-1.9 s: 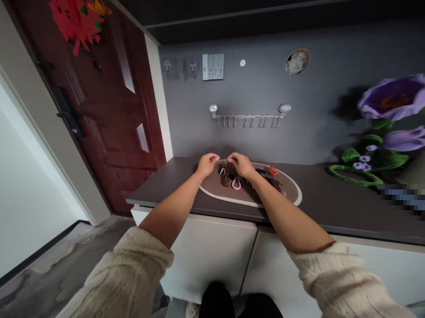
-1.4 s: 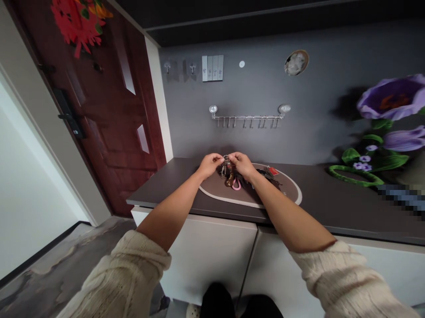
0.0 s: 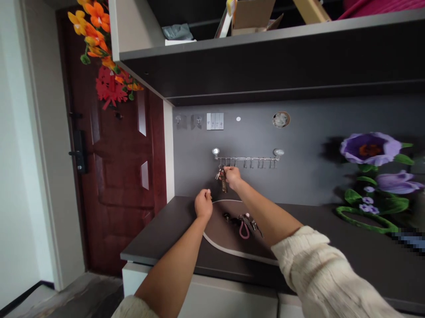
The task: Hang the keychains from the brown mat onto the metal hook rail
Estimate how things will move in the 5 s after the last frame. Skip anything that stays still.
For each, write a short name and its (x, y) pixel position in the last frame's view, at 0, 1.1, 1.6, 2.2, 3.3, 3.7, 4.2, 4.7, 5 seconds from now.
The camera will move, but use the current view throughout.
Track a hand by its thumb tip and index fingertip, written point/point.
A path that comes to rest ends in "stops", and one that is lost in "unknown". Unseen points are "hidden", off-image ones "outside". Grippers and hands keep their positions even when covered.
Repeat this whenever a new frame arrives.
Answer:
small dark key on ring: hidden hidden (227, 216) (226, 218) (224, 210) (226, 207) (230, 193) (227, 172) (225, 171)
left hand: (208, 190)/(211, 196) (211, 192)/(213, 197) (222, 210)/(223, 210) (223, 213)/(224, 213) (222, 201)/(223, 202) stops
right hand: (224, 167)/(223, 169) (226, 177)/(224, 177) (230, 209)/(228, 210) (229, 214)/(225, 213) (226, 204)/(225, 205) (228, 203)/(226, 203) (230, 186)/(230, 188) (229, 167)/(228, 167) (228, 167)/(226, 167)

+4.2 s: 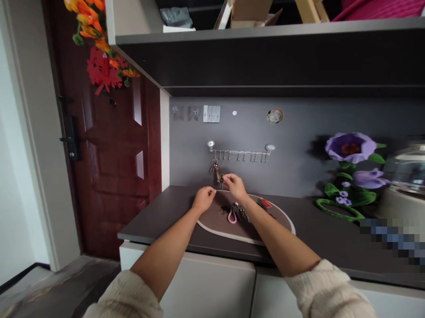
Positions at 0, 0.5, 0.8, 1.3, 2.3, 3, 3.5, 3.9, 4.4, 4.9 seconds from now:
small dark key on ring: (222, 183) (220, 164) stops
black-headed keys on ring: (226, 209) (226, 209) (226, 209) (226, 209) (226, 209) (226, 209) (226, 205) (225, 200) (226, 198) (227, 197)
left hand: (215, 190)/(216, 194) (214, 190)/(215, 194) (214, 190)/(215, 193) (215, 190)/(216, 194) (225, 205)/(225, 205) (227, 206)/(227, 210) (226, 199)/(226, 201) (223, 192)/(223, 194) stops
right hand: (223, 177)/(223, 178) (223, 159)/(223, 160) (222, 159)/(220, 160) (223, 163)/(222, 164) (233, 200)/(229, 200) (231, 203)/(227, 202) (231, 202)/(227, 202) (228, 198)/(226, 198) (228, 195)/(227, 195) (229, 192)/(229, 194)

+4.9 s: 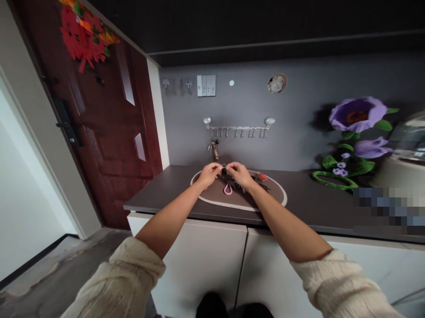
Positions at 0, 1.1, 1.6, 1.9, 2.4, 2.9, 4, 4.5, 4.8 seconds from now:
black-headed keys on ring: (224, 171) (223, 141) stops
keychain with pink loop: (228, 188) (228, 188) (228, 188) (228, 188) (228, 188) (228, 188) (221, 181) (221, 177) (226, 176)
left hand: (222, 167)/(223, 169) (218, 170)/(219, 173) (218, 170)/(220, 172) (218, 170)/(220, 173) (223, 176)/(224, 176) (225, 182)/(228, 182) (221, 170)/(222, 173) (223, 165)/(222, 169) (223, 165)/(222, 167)
right hand: (226, 167)/(226, 169) (226, 136)/(223, 137) (225, 138)/(223, 138) unknown

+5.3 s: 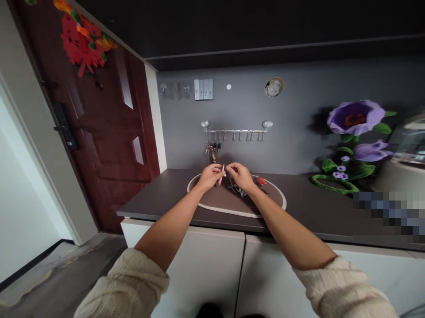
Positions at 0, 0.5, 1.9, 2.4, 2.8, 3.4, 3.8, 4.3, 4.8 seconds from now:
keychain with pink loop: (220, 177) (219, 173) (222, 149) (223, 150) stops
left hand: (226, 173)/(223, 168) (220, 170)/(221, 172) (214, 169)/(216, 172) (214, 169)/(216, 173) (214, 170)/(216, 173) (218, 174)/(219, 177) (228, 178)/(228, 181) (230, 184)/(230, 185) (229, 182)/(230, 184)
right hand: (228, 167)/(226, 169) (231, 165)/(230, 167) (229, 136)/(226, 138) (229, 139)/(227, 140) (230, 142)/(227, 142) (233, 152)/(231, 155) (237, 174)/(234, 174) (237, 180)/(234, 181) (237, 181)/(233, 182)

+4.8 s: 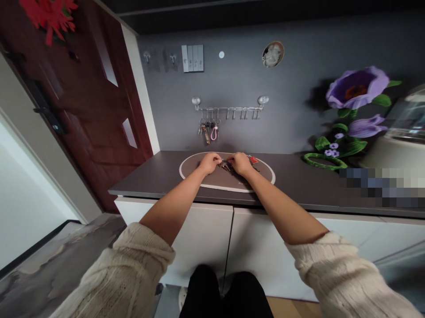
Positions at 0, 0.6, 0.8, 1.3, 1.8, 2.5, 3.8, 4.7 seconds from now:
bunch of silver keys: (224, 165) (224, 163) (223, 161) (223, 158) (225, 154) (227, 130) stops
left hand: (221, 160)/(222, 163) (220, 155)/(221, 156) (221, 154)/(221, 155) (223, 152)/(223, 153) (218, 151)/(220, 152) (220, 155)/(222, 158) (220, 156)/(222, 158) (229, 163)/(231, 161)
right hand: (229, 160)/(226, 161) (227, 156)/(224, 157) (225, 155)/(224, 156) (226, 152)/(226, 154) (228, 149)/(229, 151) (230, 124)/(229, 124) (231, 122)/(230, 123) (237, 150)/(236, 151)

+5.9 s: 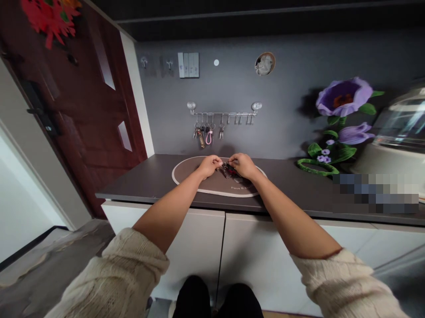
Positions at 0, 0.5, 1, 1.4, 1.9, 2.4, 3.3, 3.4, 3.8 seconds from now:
silver key on ring: (224, 168) (223, 162) (225, 161) (224, 160) (227, 141) (228, 127) (228, 130) stops
right hand: (230, 163)/(228, 163) (226, 161)/(225, 162) (228, 157)/(228, 159) (230, 155)/(230, 157) (231, 137)/(232, 139) (232, 122)/(232, 122) (234, 131)/(233, 130) (235, 133)/(234, 132) (230, 146)/(229, 147)

